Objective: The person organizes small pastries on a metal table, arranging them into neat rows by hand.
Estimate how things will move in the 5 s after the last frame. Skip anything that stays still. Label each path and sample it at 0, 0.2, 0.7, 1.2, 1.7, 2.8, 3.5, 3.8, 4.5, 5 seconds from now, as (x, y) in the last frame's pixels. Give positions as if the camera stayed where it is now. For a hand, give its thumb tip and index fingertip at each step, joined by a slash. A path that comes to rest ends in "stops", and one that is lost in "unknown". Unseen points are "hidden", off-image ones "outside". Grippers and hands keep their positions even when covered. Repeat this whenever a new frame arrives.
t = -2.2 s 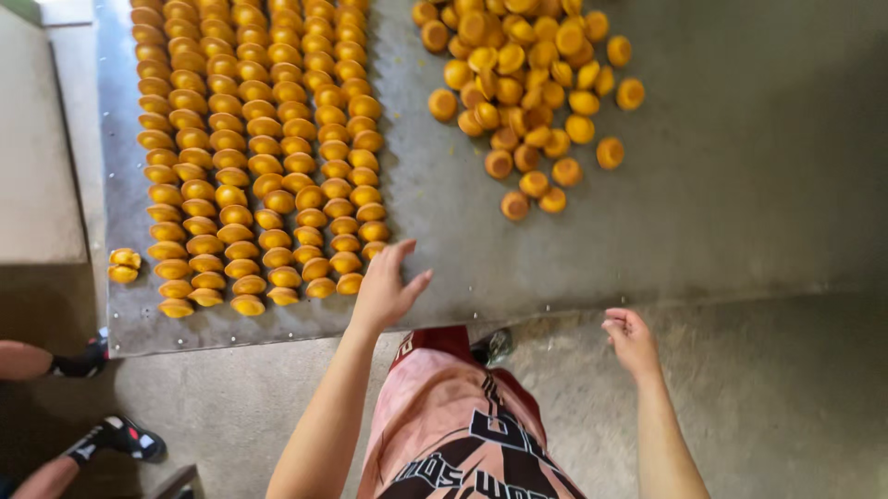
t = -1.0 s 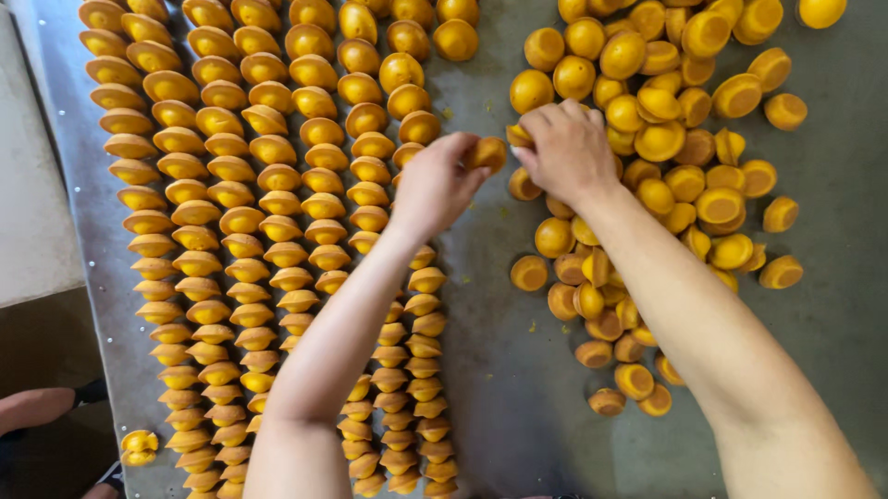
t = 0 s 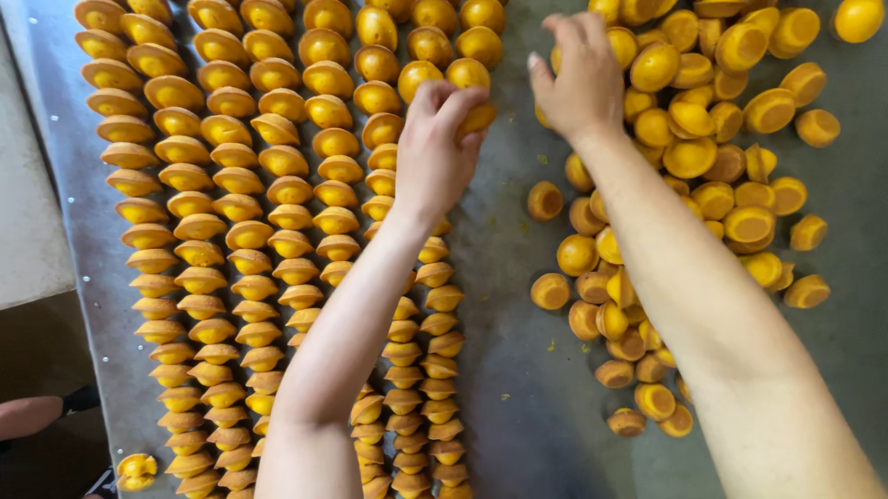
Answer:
small golden pastry: hidden hidden (547, 129) (576, 121) (497, 161) (504, 169) stops
small golden pastry: hidden hidden (537, 180) (547, 194) (502, 194) (511, 204) stops
small golden pastry: hidden hidden hidden hidden hidden (567, 253) (499, 252) (518, 229) stops
small golden pastry: (545, 201) (545, 201) (545, 201) (545, 201) (545, 201) (526, 281) (495, 286) (497, 254) (506, 237) (506, 237)
small golden pastry: hidden hidden hidden hidden hidden hidden hidden hidden (578, 180) (508, 254)
small golden pastry: (551, 291) (551, 291) (551, 291) (551, 291) (551, 291) (551, 291) (551, 291) (551, 291) (551, 291) (534, 324)
left hand: (481, 136)/(480, 93) (475, 116)/(488, 85) (481, 127)/(500, 84) (546, 213)/(533, 171) (485, 206)/(495, 176) (538, 286)/(523, 240) (497, 273)/(476, 253) (488, 245)/(474, 222) (564, 191)/(583, 175) (512, 250)/(497, 230)
right hand: (529, 66)/(542, 29) (536, 93)/(546, 63) (524, 145)/(536, 107) (547, 135)/(557, 111) (488, 156)/(489, 133) (547, 211)/(551, 190) (486, 221)/(496, 192) (540, 177)/(555, 163) (610, 243)/(643, 212) (538, 301)/(533, 297)

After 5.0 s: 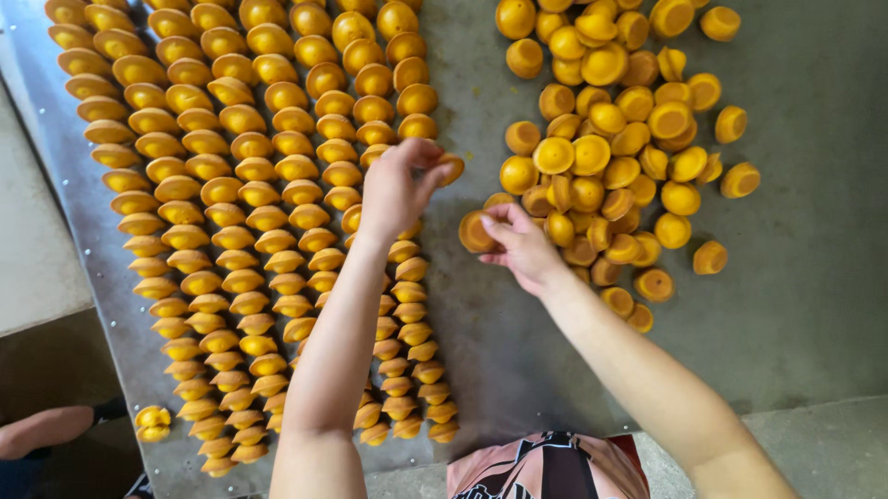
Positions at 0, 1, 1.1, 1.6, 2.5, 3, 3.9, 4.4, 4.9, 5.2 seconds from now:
small golden pastry: (447, 169) (428, 139) stops
small golden pastry: (479, 231) (434, 187) (439, 179) stops
small golden pastry: (523, 137) (523, 137) (523, 137) (509, 136) (444, 202) (426, 208) (458, 201) stops
small golden pastry: hidden hidden (501, 205) (496, 227) (472, 253) (451, 237) (460, 221) stops
small golden pastry: hidden hidden hidden hidden hidden hidden hidden (529, 288) (495, 260) (476, 244)
small golden pastry: hidden hidden hidden hidden hidden hidden hidden (547, 265) (550, 262) (499, 282)
left hand: (449, 164)/(433, 148) (429, 182)/(428, 169) (477, 206)/(473, 191) (501, 244)/(497, 214) (473, 257)/(468, 253) (459, 249)/(446, 230) (472, 273)/(461, 245) (533, 307)/(525, 262) (498, 271)/(487, 251) (470, 253)/(467, 230)
right hand: (488, 218)/(486, 216) (460, 188)/(471, 188) (493, 150)/(505, 138) (504, 144)/(522, 115) (457, 210)/(463, 194) (444, 214)/(439, 201) (494, 292)/(486, 272) (546, 283)/(549, 250) (542, 281)/(550, 247) (500, 289)/(502, 265)

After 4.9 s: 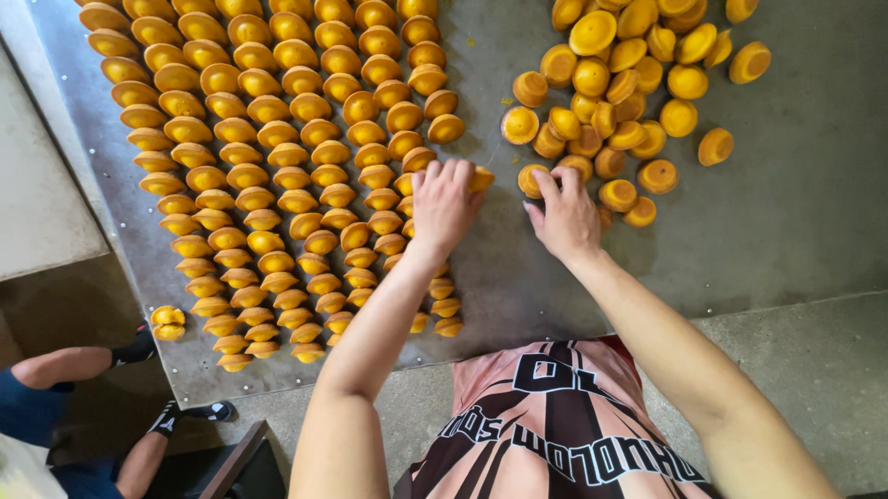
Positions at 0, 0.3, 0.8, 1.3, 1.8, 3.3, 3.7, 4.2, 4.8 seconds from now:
small golden pastry: (479, 179) (460, 159) (459, 152) (453, 155) (451, 147) stops
small golden pastry: (534, 180) (481, 199) (455, 177) (452, 178) (447, 172) stops
small golden pastry: hidden hidden hidden hidden hidden (454, 195) (443, 192) (428, 188) (428, 188)
small golden pastry: (520, 125) (520, 125) (520, 125) (520, 125) (512, 136) (457, 218) (449, 215) (440, 211) (429, 207)
small golden pastry: hidden hidden hidden hidden hidden (550, 154) (550, 154) (540, 153) (464, 230)
small golden pastry: hidden hidden hidden hidden hidden (543, 188) (551, 190) (539, 195) (479, 257)
left hand: (483, 195)/(472, 173) (455, 175)/(451, 148) (437, 175)/(453, 147) (457, 200)/(449, 145) (462, 195)/(442, 149) (442, 206)/(453, 186) (490, 190)/(496, 169) (547, 171)/(530, 138) (455, 249)/(462, 223)
right hand: (528, 208)/(537, 172) (484, 215)/(488, 190) (462, 190)/(472, 173) (467, 169)/(470, 152) (508, 114)/(513, 83) (460, 228)/(465, 207) (528, 199)/(551, 180) (538, 212)/(551, 179) (486, 268)/(488, 248)

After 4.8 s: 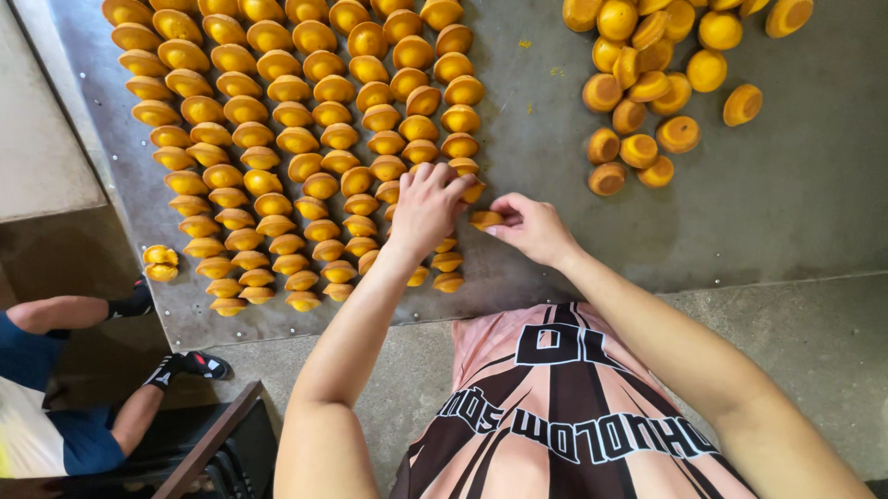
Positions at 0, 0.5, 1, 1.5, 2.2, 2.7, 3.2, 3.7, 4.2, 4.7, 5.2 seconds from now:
small golden pastry: (472, 191) (463, 168) (441, 169) (441, 169) (441, 169) (441, 169) (441, 169) (441, 169) hidden hidden hidden
small golden pastry: (486, 219) (451, 192) (451, 192) (451, 192) (451, 192) (451, 192) (451, 192) (451, 192) hidden hidden hidden
small golden pastry: (602, 146) (602, 146) (591, 122) (495, 224) (443, 218) (445, 232) (445, 232) (445, 232) hidden hidden hidden
small golden pastry: (606, 179) (606, 179) (604, 174) (558, 234) (450, 242) (450, 242) (450, 242) (450, 242) hidden hidden hidden
small golden pastry: (655, 171) (655, 171) (655, 171) (655, 171) (655, 171) (586, 206) (474, 291) (472, 268) (454, 208) hidden hidden
left hand: (462, 206)/(472, 179) (461, 175)/(457, 149) (573, 142)/(598, 111) (500, 233)/(487, 219) (430, 212)/(421, 203) (516, 242)/(507, 218) (484, 295)/(479, 269) (474, 272)/(470, 249) (494, 239)/(479, 211) outside outside
right hand: (491, 230)/(495, 210) (488, 197)/(499, 177) (573, 195)/(590, 160) (550, 238)/(565, 213) (460, 247)/(465, 214) (588, 205)/(594, 192) (550, 256)/(549, 241) (542, 254)/(546, 242) (700, 190)/(702, 169) outside outside

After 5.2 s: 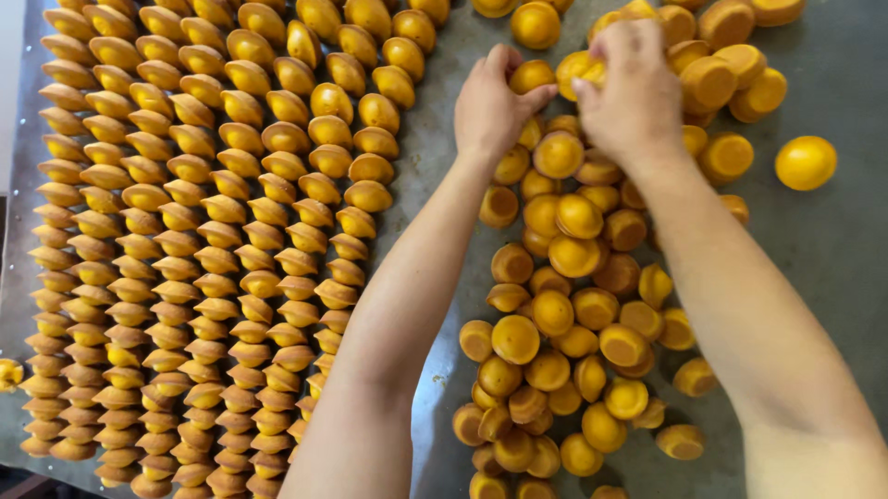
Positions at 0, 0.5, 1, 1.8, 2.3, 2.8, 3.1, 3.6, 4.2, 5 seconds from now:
small golden pastry: (531, 79) (506, 69) (512, 53) (495, 54) (495, 54) (495, 54) (495, 54) hidden hidden hidden
small golden pastry: (579, 73) (510, 15) (516, 12) (516, 12) hidden hidden hidden hidden hidden hidden
small golden pastry: hidden hidden (644, 43) (484, 79) (472, 90) (472, 90) (472, 90) (472, 90) hidden hidden
small golden pastry: hidden (508, 124) (508, 124) (476, 132) (467, 119) (464, 138) (464, 138) (464, 138) (464, 138) hidden
small golden pastry: hidden hidden hidden (620, 75) (601, 86) (536, 154) (465, 175) (457, 165) stops
small golden pastry: hidden (520, 177) (520, 177) (520, 177) (520, 177) (494, 199) (464, 213) (452, 196) (442, 195) (442, 195)
small golden pastry: hidden hidden hidden hidden hidden hidden hidden hidden (490, 224) (437, 227)
small golden pastry: hidden (526, 220) (526, 220) (526, 220) (526, 220) (526, 220) (526, 220) (526, 220) (466, 272) (456, 282)
left hand: (545, 86)/(517, 65) (505, 87)/(498, 46) (511, 78)/(508, 22) (485, 147)/(472, 110) (498, 164)/(483, 133) (508, 224)/(473, 194) (459, 244)/(463, 209) (436, 232)/(434, 184) (461, 314)/(450, 293) (447, 323)/(434, 297)
right hand: (564, 82)/(593, 62) (514, 16)/outside (624, 58)/(651, 22) (491, 77)/(503, 59) (580, 81)/(603, 58) (530, 158)/(553, 135) (462, 168)/(485, 162) (514, 140)/(536, 131) (479, 254)/(495, 228) (434, 251)/(434, 224)

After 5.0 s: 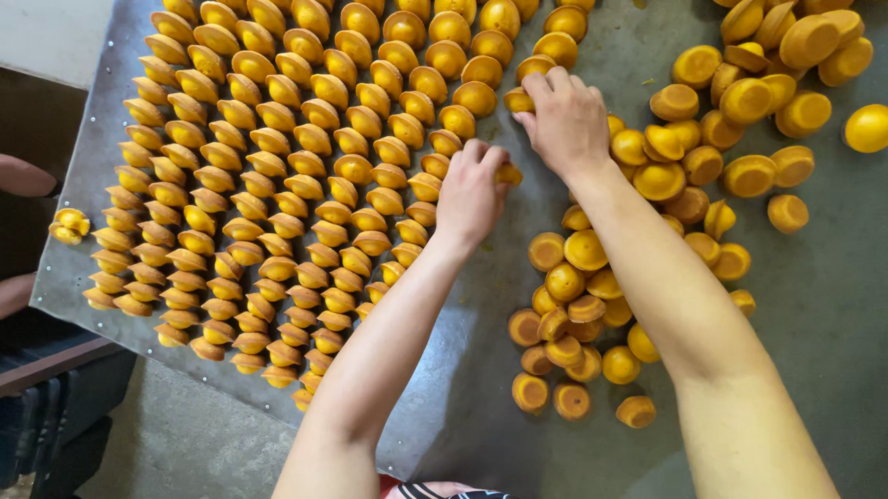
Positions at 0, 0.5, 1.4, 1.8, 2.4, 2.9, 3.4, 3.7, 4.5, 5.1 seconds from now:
small golden pastry: (508, 173) (518, 121) (512, 115) (512, 115) (512, 115) (512, 115) hidden hidden hidden hidden
small golden pastry: hidden (547, 151) (495, 147) (497, 137) stops
small golden pastry: hidden hidden (500, 178) (497, 172) (493, 161) stops
small golden pastry: hidden hidden hidden (629, 129) (643, 130) (501, 225) (462, 195) (469, 183) stops
small golden pastry: hidden hidden hidden (585, 186) (579, 184) (475, 271) (470, 251) (475, 206) stops
small golden pastry: hidden hidden hidden hidden hidden hidden (544, 171) (536, 172) (526, 206) (484, 231)
small golden pastry: hidden hidden hidden hidden hidden hidden hidden hidden (532, 239) (487, 283)
left hand: (506, 190)/(506, 158) (519, 141)/(522, 97) (486, 181)/(497, 161) (515, 192)/(528, 160) (588, 196)/(562, 174) (476, 297)/(475, 271) (469, 263)/(467, 240) (462, 214)/(469, 198) (545, 242)/(516, 224) (487, 296)/(482, 269)
right hand: (517, 117)/(530, 86) (550, 152)/(562, 133) (496, 151)/(515, 138) (607, 116)/(629, 102) (626, 139)/(644, 126) (496, 238)/(506, 211) (467, 202)/(475, 185) (513, 166)/(525, 145) (523, 211)/(538, 193) (485, 234)/(488, 223)

